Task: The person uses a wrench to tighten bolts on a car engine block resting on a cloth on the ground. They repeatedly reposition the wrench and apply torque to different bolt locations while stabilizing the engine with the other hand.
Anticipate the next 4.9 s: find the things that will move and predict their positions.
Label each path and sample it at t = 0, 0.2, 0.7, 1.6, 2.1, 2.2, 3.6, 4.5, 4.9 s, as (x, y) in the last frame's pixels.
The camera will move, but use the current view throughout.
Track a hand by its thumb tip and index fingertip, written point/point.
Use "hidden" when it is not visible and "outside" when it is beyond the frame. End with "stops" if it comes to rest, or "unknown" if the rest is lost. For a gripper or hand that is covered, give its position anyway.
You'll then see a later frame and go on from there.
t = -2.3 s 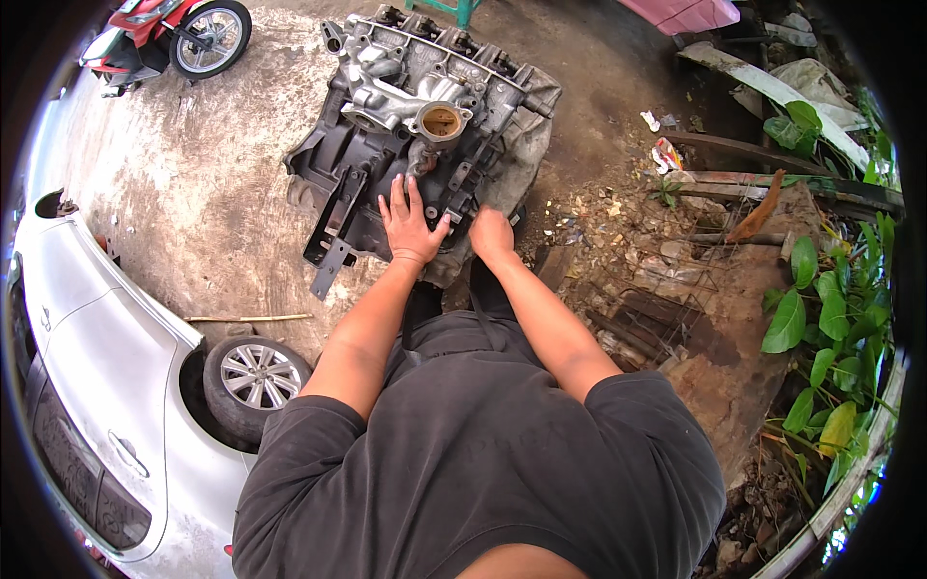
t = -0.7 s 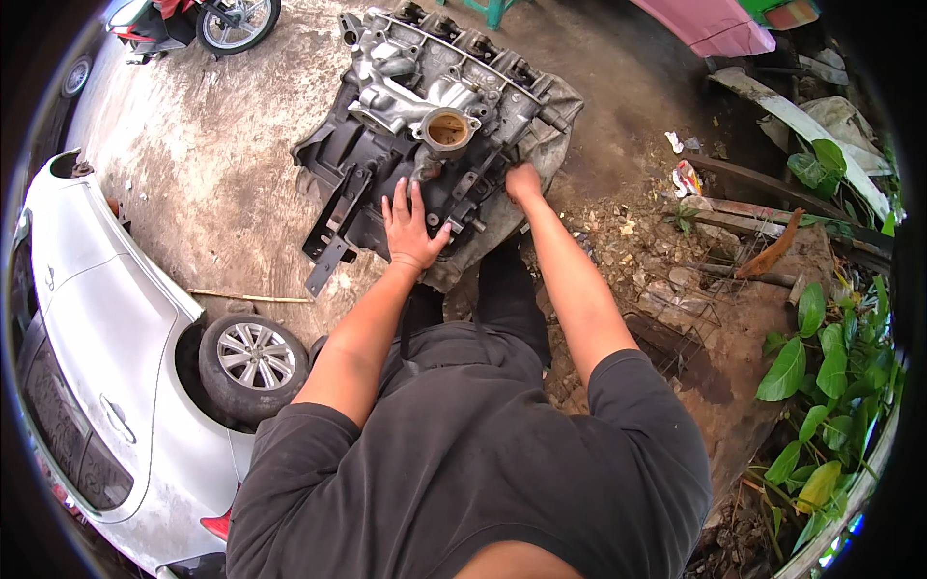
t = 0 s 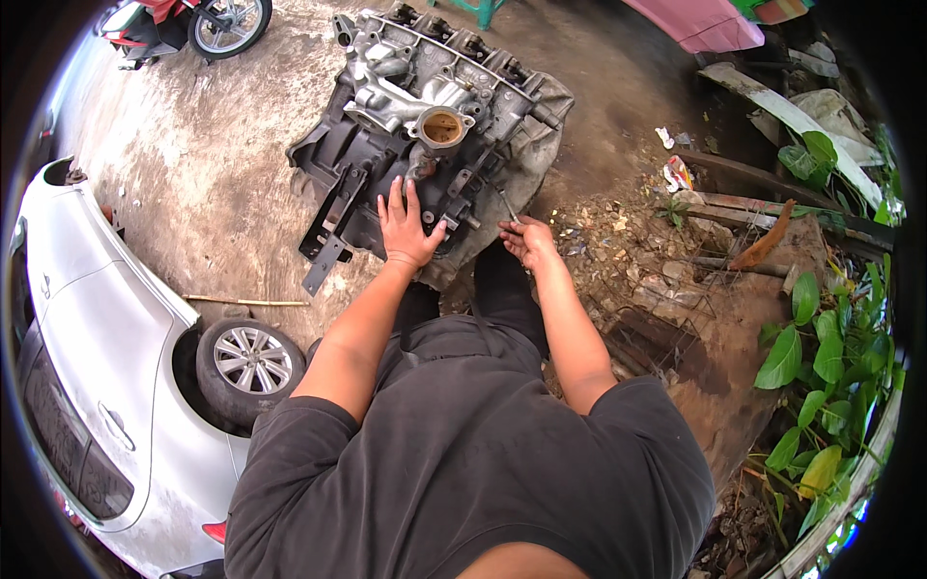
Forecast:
metal wrench: (510, 210) (497, 213) (481, 206) (502, 193) (500, 212) (493, 207) (482, 208) (499, 172) (495, 220)
right hand: (516, 221)/(513, 216) (508, 219)/(506, 218) (488, 208)/(491, 212) (512, 183)/(514, 184) (507, 220)/(504, 223) (500, 218)/(501, 219) (480, 210)/(482, 212) (502, 171)/(506, 172) (504, 225)/(499, 226)

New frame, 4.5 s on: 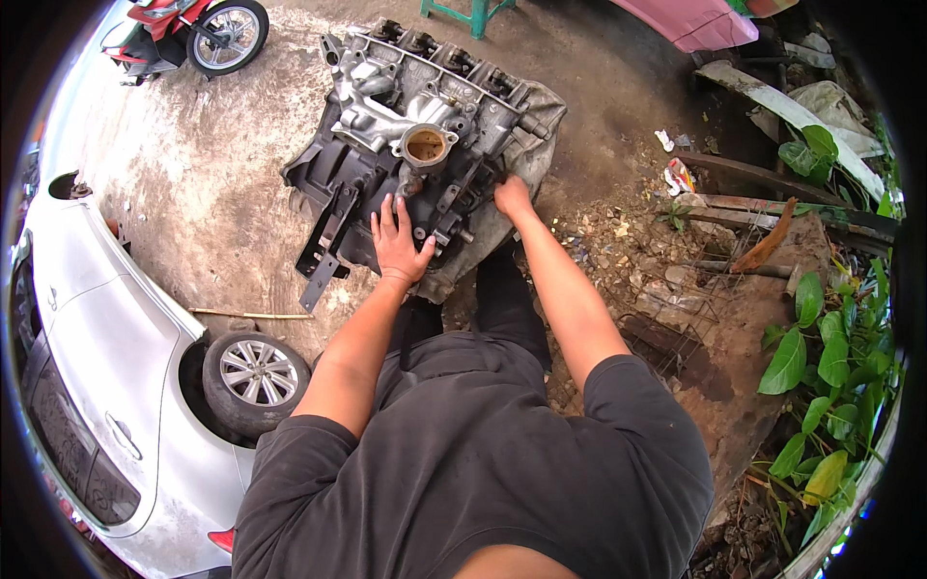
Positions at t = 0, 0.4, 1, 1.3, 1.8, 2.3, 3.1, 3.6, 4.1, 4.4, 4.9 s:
metal wrench: (494, 184) (491, 232) (476, 224) (474, 224) (469, 217) (495, 195) (506, 230) (482, 221) (475, 226) (476, 223) (469, 218)
right hand: (497, 183)/(501, 183) (500, 237)/(495, 238) (482, 229)/(488, 234) (480, 229)/(485, 232) (474, 220)/(479, 223) (497, 190)/(492, 195) (512, 233)/(509, 236) (493, 232)/(494, 230) (475, 229)/(482, 229) (477, 224)/(483, 226) (473, 219)/(477, 224)

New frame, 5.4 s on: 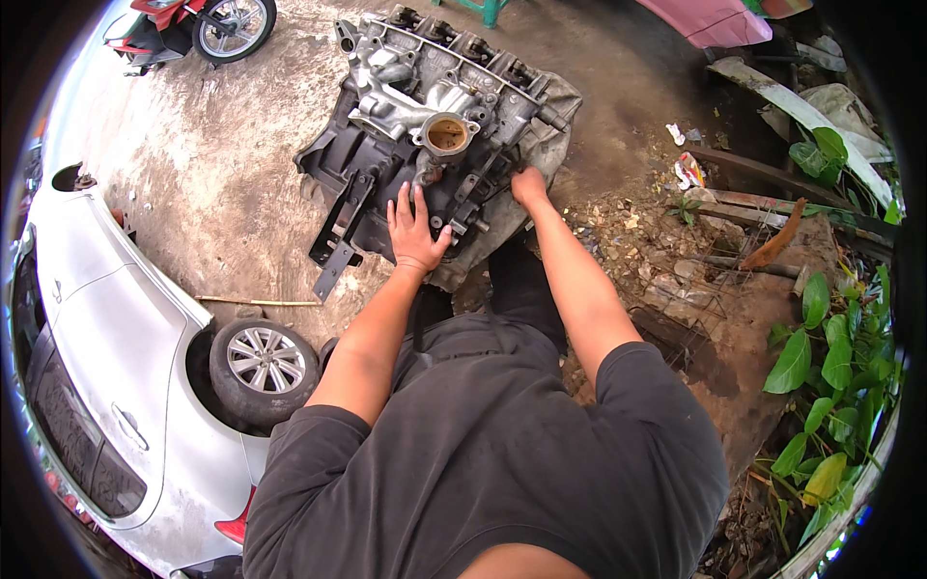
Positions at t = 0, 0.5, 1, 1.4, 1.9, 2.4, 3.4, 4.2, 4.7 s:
metal wrench: (516, 171) (507, 206) (501, 210) (484, 212) (488, 206) (514, 172) (504, 216) (487, 212) (501, 186)
right hand: (513, 172)/(515, 175) (514, 203)/(513, 209) (510, 224)/(512, 221) (486, 220)/(490, 222) (488, 207)/(493, 211) (512, 172)/(515, 173) (515, 224)/(518, 222) (487, 212)/(493, 215) (503, 183)/(500, 189)

